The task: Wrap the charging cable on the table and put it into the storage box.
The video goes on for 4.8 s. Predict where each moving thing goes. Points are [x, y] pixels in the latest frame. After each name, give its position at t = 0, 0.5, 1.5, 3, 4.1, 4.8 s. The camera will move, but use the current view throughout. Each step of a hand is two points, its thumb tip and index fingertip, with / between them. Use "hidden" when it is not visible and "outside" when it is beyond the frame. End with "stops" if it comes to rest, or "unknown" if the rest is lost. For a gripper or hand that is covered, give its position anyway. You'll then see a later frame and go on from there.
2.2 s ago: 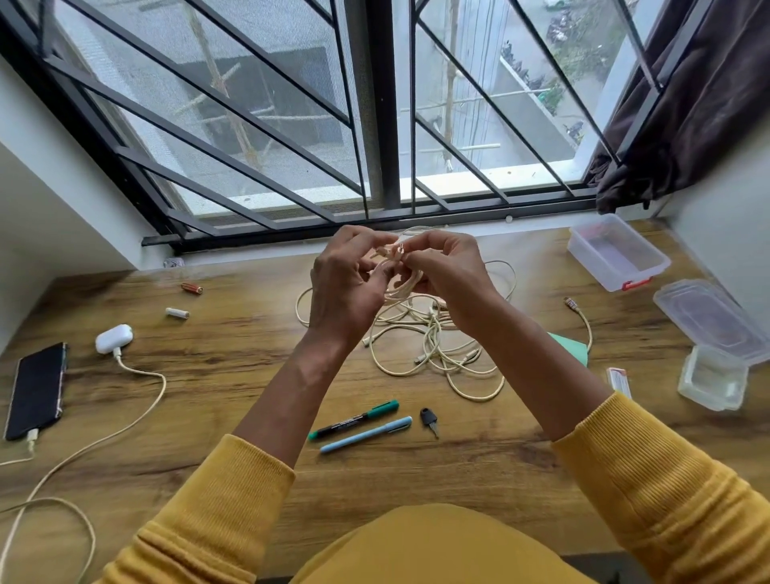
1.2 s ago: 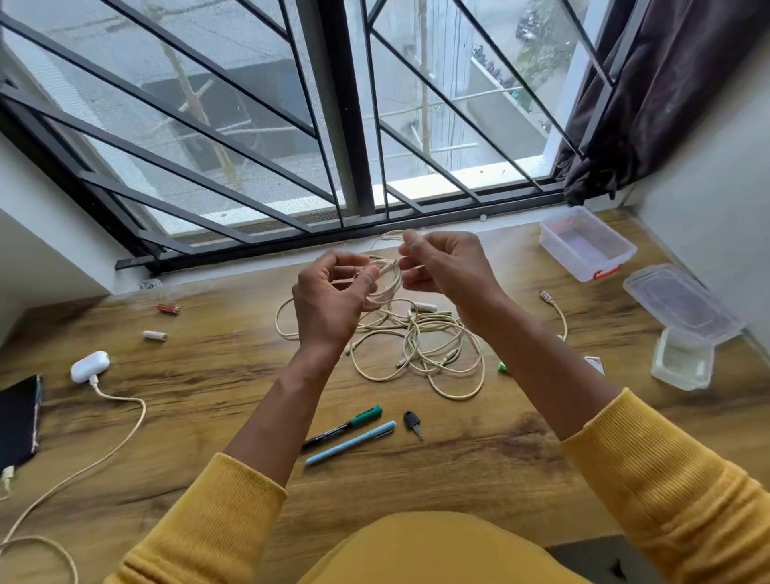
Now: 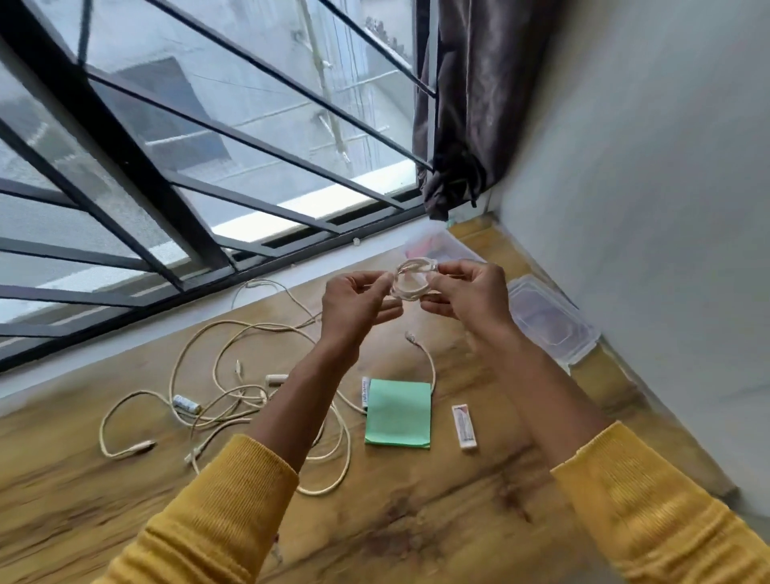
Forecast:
white charging cable: [414, 279] [435, 243] [422, 253] outside stops
clear plastic storage box with red latch: [443, 249] [443, 249] [435, 264] [95, 547] stops
beige charging cable: [247, 415] [247, 415] [247, 415] [247, 415] [235, 426] [207, 440]
left hand: [389, 280]/[390, 282] [405, 243]/[402, 240] [396, 254]/[393, 248] outside [179, 496]/[177, 457] [110, 419]/[142, 414]
right hand: [428, 278]/[433, 274] [449, 253]/[452, 243] [478, 259]/[470, 253] [143, 489]/[121, 481] [240, 444]/[232, 444] [187, 411]/[185, 455]

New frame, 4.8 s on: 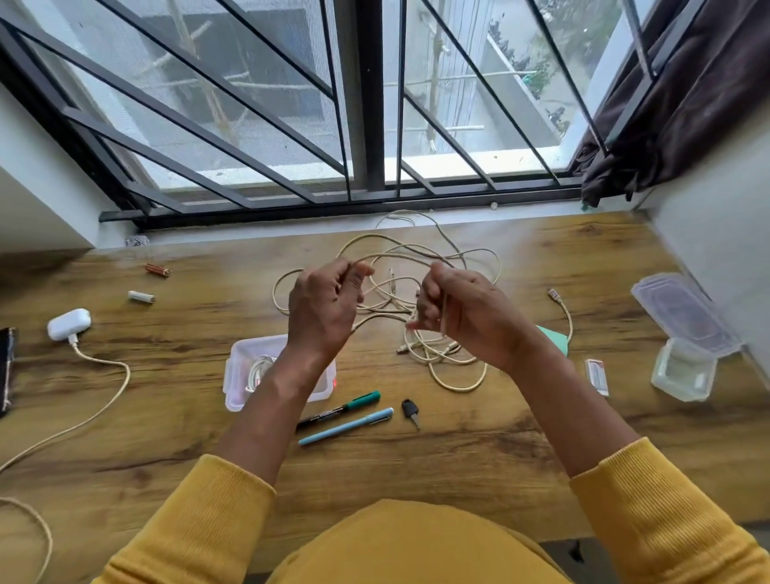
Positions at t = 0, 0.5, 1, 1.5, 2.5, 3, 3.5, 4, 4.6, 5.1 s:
beige charging cable: [391, 313] [428, 291] [405, 308] [436, 277] [421, 296] [420, 277] [449, 208] [437, 210] [407, 265] [438, 222]
left hand: [363, 259]/[369, 269] [423, 334]/[430, 335] [396, 284]/[404, 286] [390, 257]/[405, 274] [414, 268]/[418, 278] [405, 258]/[414, 261] [422, 276]/[434, 274] [424, 239]/[430, 244] [398, 244]/[399, 250] [403, 280]/[416, 267]
right hand: [430, 269]/[429, 299] [440, 224]/[424, 199] [412, 270]/[392, 290] [440, 236]/[405, 253] [417, 247]/[418, 296] [425, 260]/[445, 291] [469, 167]/[447, 172] [429, 210]/[430, 236] [417, 253]/[437, 279] [453, 178]/[426, 194]

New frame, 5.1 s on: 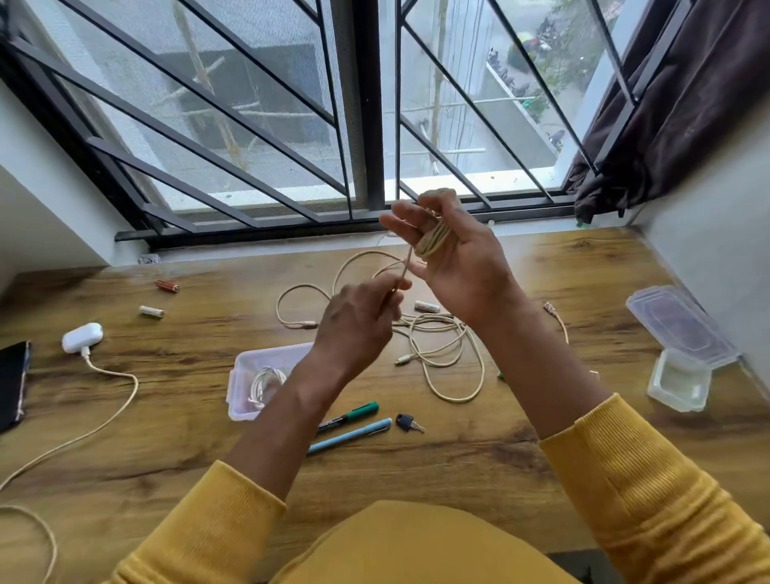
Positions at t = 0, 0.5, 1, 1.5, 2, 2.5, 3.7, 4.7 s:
beige charging cable: [431, 237] [429, 235] [405, 298] [397, 293] [384, 288] [363, 291] [367, 320] [353, 292]
left hand: [398, 291]/[410, 279] [418, 286]/[416, 283] [397, 273]/[388, 261] [376, 249]/[366, 292] [359, 251]/[365, 291] [337, 242]/[344, 290] [364, 269]/[358, 299] [321, 258]/[334, 277]
right hand: [441, 196]/[416, 210] [414, 238]/[395, 231] [408, 244]/[380, 323] [396, 235]/[380, 315] [400, 243]/[372, 275] [386, 274]/[369, 266] [410, 249]/[395, 244] [363, 297]/[367, 293]

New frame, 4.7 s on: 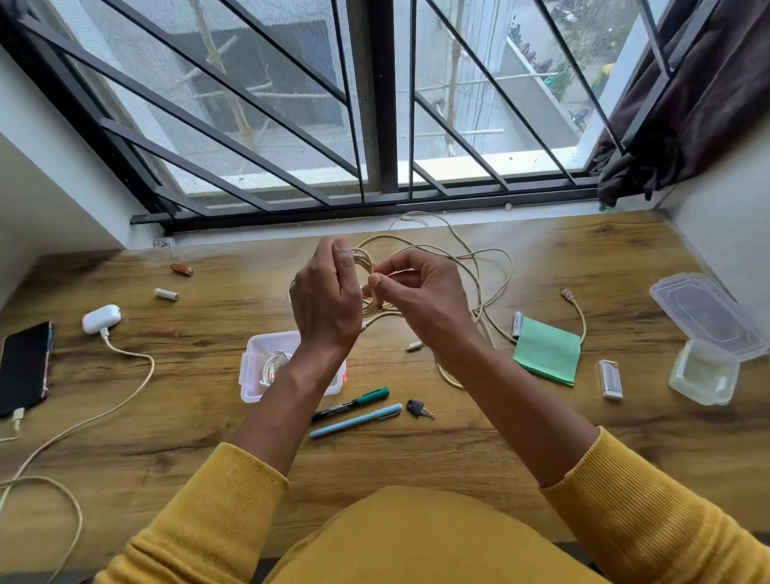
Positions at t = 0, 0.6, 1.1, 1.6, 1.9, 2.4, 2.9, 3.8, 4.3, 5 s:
beige charging cable: [363, 277] [378, 275] [377, 276] [349, 287] [346, 283] [361, 282] [386, 277] [405, 277] [371, 277] [368, 275]
left hand: [331, 242]/[344, 261] [347, 244]/[360, 262] [349, 243]/[358, 266] [336, 238]/[325, 276] [322, 247]/[312, 274] [326, 247]/[342, 282] [366, 245]/[377, 267] [363, 252]/[372, 273] [322, 222]/[352, 248] [337, 215]/[330, 238]
right hand: [374, 282]/[378, 278] [377, 273]/[377, 262] [387, 275]/[382, 270] [363, 296]/[351, 281] [368, 297]/[348, 270] [380, 286]/[356, 266] [398, 268]/[373, 252] [418, 251]/[398, 253] [390, 260]/[377, 263] [383, 266]/[375, 265]

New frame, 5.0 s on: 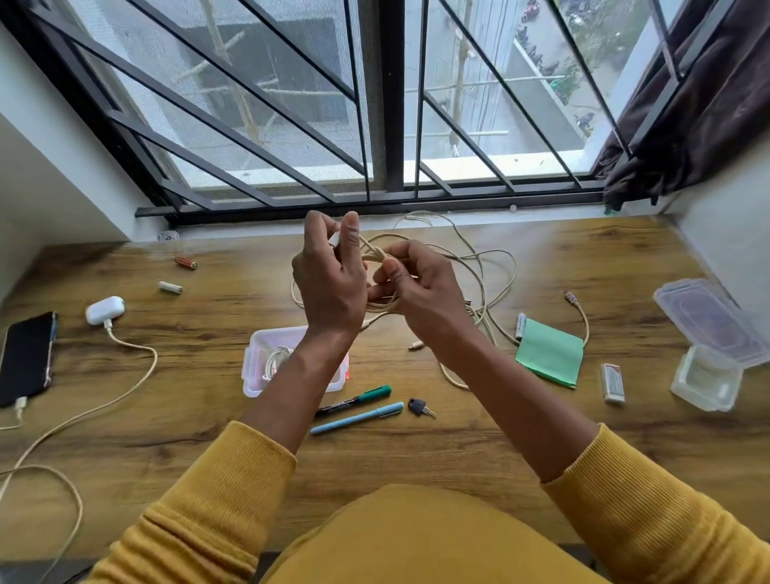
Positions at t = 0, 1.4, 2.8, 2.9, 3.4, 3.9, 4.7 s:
beige charging cable: [374, 272] [391, 268] [395, 268] [390, 274] [386, 280] [382, 292] [381, 299]
left hand: [346, 211]/[338, 234] [392, 255]/[388, 247] [378, 279]/[392, 242] [371, 276]/[392, 243] [395, 256]/[388, 277] [387, 276]/[390, 283] [377, 272]/[382, 284]
right hand: [389, 264]/[381, 262] [405, 245]/[402, 240] [404, 261]/[409, 262] [403, 264]/[406, 263] [407, 288]/[401, 237] [401, 289]/[398, 261] [406, 276]/[410, 269]

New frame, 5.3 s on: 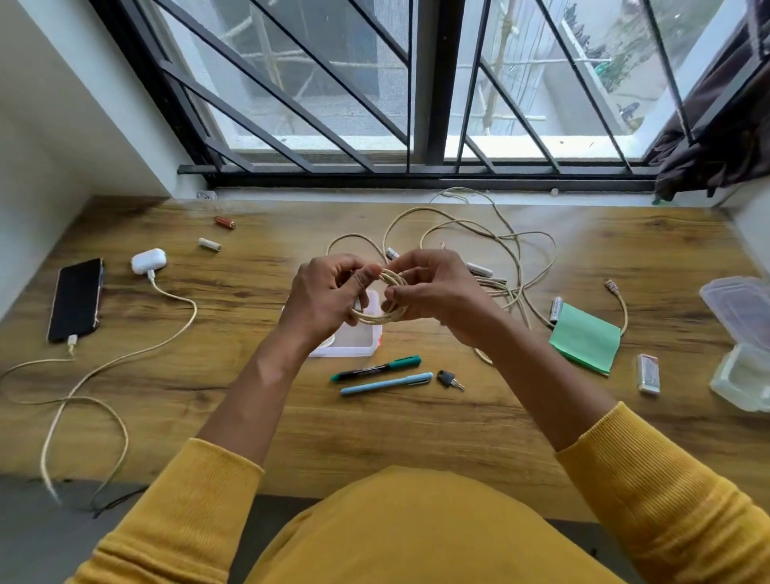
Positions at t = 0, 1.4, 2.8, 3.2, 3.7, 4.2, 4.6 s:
beige charging cable: [379, 296] [322, 294] [347, 329] [345, 327] [356, 327] stops
left hand: [377, 266]/[378, 274] [286, 288]/[296, 267] [336, 323]/[326, 318] [342, 319]/[330, 311] [330, 285]/[329, 289] [335, 267]/[348, 253] [346, 264]/[350, 260]
right hand: [392, 295]/[389, 279] [328, 294]/[329, 283] [356, 306]/[346, 299] [365, 309]/[354, 311] [376, 293]/[364, 286] [399, 262]/[389, 257] [390, 261]/[384, 255]

